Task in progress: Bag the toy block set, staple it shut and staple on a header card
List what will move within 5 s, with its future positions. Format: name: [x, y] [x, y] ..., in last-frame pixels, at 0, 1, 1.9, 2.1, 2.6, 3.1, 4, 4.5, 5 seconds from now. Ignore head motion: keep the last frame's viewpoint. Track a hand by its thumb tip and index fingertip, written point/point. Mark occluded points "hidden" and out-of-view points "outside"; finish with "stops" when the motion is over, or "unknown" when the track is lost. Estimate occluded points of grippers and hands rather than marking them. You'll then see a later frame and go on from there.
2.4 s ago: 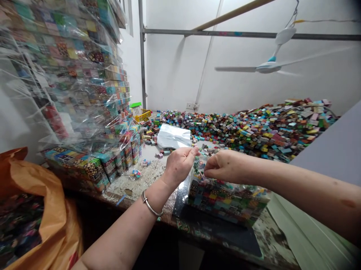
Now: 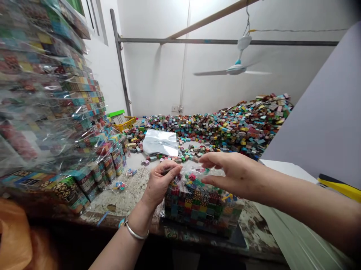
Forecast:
left hand: [180, 168]/[181, 171] [186, 172]/[183, 169] [200, 168]/[198, 163] [199, 167]/[198, 167] [200, 164]/[197, 168] [201, 164]/[202, 166] [199, 163]/[199, 165] [185, 165]/[182, 150] [170, 155]/[173, 159]
right hand: [203, 176]/[199, 165] [200, 171]/[203, 174] [203, 167]/[204, 173] [209, 165]/[206, 165] [234, 170]/[228, 164] [243, 170]/[240, 174] [254, 173]/[249, 178] [240, 171]/[235, 173] [245, 170]/[240, 170]

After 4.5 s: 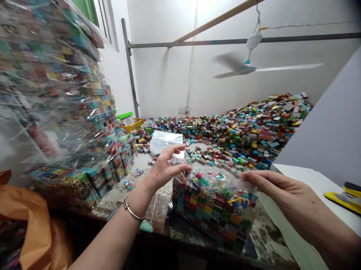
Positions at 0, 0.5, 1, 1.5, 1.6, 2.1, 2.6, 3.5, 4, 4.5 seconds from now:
clear bag of colorful toy blocks: [212, 208] [212, 203] [212, 205] [214, 207] [214, 207] [216, 207] [214, 207] [217, 199] [215, 197] [212, 200]
yellow and black stapler: [346, 201] [346, 201] [346, 201] [346, 201] [346, 201] [346, 201] [346, 201] outside outside [326, 185]
left hand: [191, 167]/[188, 151] [176, 156]/[178, 160] [188, 159]/[182, 149] [216, 171]/[211, 170] [216, 167]/[211, 169] [215, 165]/[211, 168] [216, 170]/[216, 159] [217, 166]/[213, 170] stops
right hand: [249, 175]/[243, 176] [255, 173]/[249, 173] [254, 172]/[249, 174] [258, 175]/[251, 174] [258, 175]/[252, 175] [232, 173]/[230, 156] [218, 168]/[220, 175] [280, 151]/[265, 154] outside unknown

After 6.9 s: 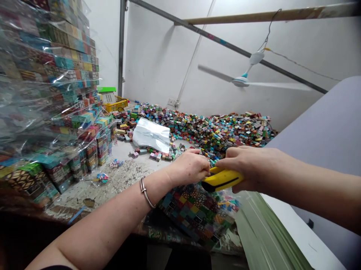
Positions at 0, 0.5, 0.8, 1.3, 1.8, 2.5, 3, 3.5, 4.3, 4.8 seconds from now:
clear bag of colorful toy blocks: [197, 210] [197, 210] [198, 210] [200, 210] [197, 202] [197, 199] [197, 197] [198, 199] [198, 202] [199, 202]
yellow and black stapler: [223, 178] [226, 167] [224, 162] [224, 163] [220, 161] [217, 157] [216, 158] [219, 159] [226, 166] [232, 176]
left hand: [208, 172]/[209, 176] [208, 170]/[209, 176] [210, 170]/[207, 177] [208, 171]/[207, 176] [205, 167]/[205, 173] [217, 182]/[212, 163] [214, 179]/[205, 170] [208, 185]/[203, 157] [202, 171]/[200, 172] [205, 173]/[200, 176]
right hand: [237, 186]/[220, 174] [224, 169]/[221, 153] [218, 152]/[219, 152] [221, 143]/[223, 146] [222, 140]/[224, 145] [220, 140]/[217, 144] [218, 140]/[217, 145] [222, 141]/[221, 142] [233, 152]/[232, 148] [237, 166]/[236, 156]

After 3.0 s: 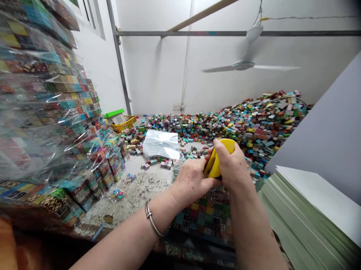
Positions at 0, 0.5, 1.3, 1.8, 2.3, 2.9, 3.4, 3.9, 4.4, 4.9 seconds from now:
clear bag of colorful toy blocks: [206, 206] [206, 208] [206, 212] [206, 213] [206, 216] [205, 215] [205, 215] [206, 218] [209, 221] [214, 220]
yellow and black stapler: [218, 157] [220, 158] [230, 166] [238, 177] [244, 188] [243, 186] [245, 191] [231, 171] [224, 167] [227, 173]
left hand: [222, 182]/[211, 173] [214, 190]/[205, 159] [204, 175]/[204, 177] [208, 178]/[204, 182] [206, 179]/[204, 185] [204, 180]/[202, 188] [205, 182]/[203, 190] [205, 185]/[204, 192] [237, 206]/[211, 168] [229, 199]/[215, 176]
right hand: [214, 138]/[217, 143] [218, 138]/[220, 138] [232, 148]/[233, 143] [239, 165]/[239, 152] [250, 181]/[247, 166] [242, 178]/[255, 161] [228, 186]/[250, 165] [223, 164]/[234, 149] [220, 146]/[223, 142] [222, 146]/[226, 150]

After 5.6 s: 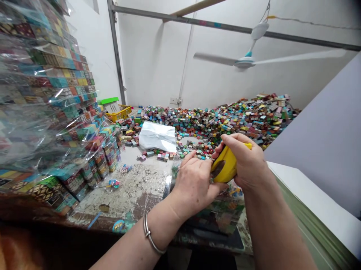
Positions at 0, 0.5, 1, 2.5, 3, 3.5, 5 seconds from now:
clear bag of colorful toy blocks: [214, 204] [216, 205] [218, 206] [215, 206] [210, 197] [225, 208] [227, 239]
yellow and black stapler: [227, 164] [246, 167] [262, 176] hidden hidden outside outside
left hand: [229, 185]/[214, 171] [229, 185]/[215, 173] [234, 194]/[216, 165] [209, 170]/[208, 175] [202, 159]/[202, 162] [209, 186]/[220, 188] outside/[209, 217]
right hand: [221, 134]/[225, 142] [223, 134]/[225, 142] [233, 138]/[228, 143] unknown

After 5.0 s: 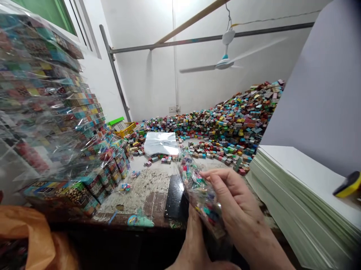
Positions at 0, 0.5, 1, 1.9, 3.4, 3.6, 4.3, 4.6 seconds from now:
clear bag of colorful toy blocks: [204, 204] [204, 170] [203, 185] [206, 193] [206, 192] [207, 193] [207, 189] [207, 190]
left hand: [232, 258]/[198, 197] [205, 209]/[193, 181] [182, 195]/[183, 176] [187, 170]/[184, 157] [202, 163]/[198, 164] [201, 163]/[197, 163] [199, 160]/[197, 160] [201, 159]/[199, 159]
right hand: [213, 176]/[205, 177] [196, 172]/[191, 165] [231, 162]/[228, 156] [245, 161]/[243, 164] [214, 165]/[216, 163] [214, 163]/[220, 165] [213, 160]/[216, 161] [213, 161]/[215, 161]

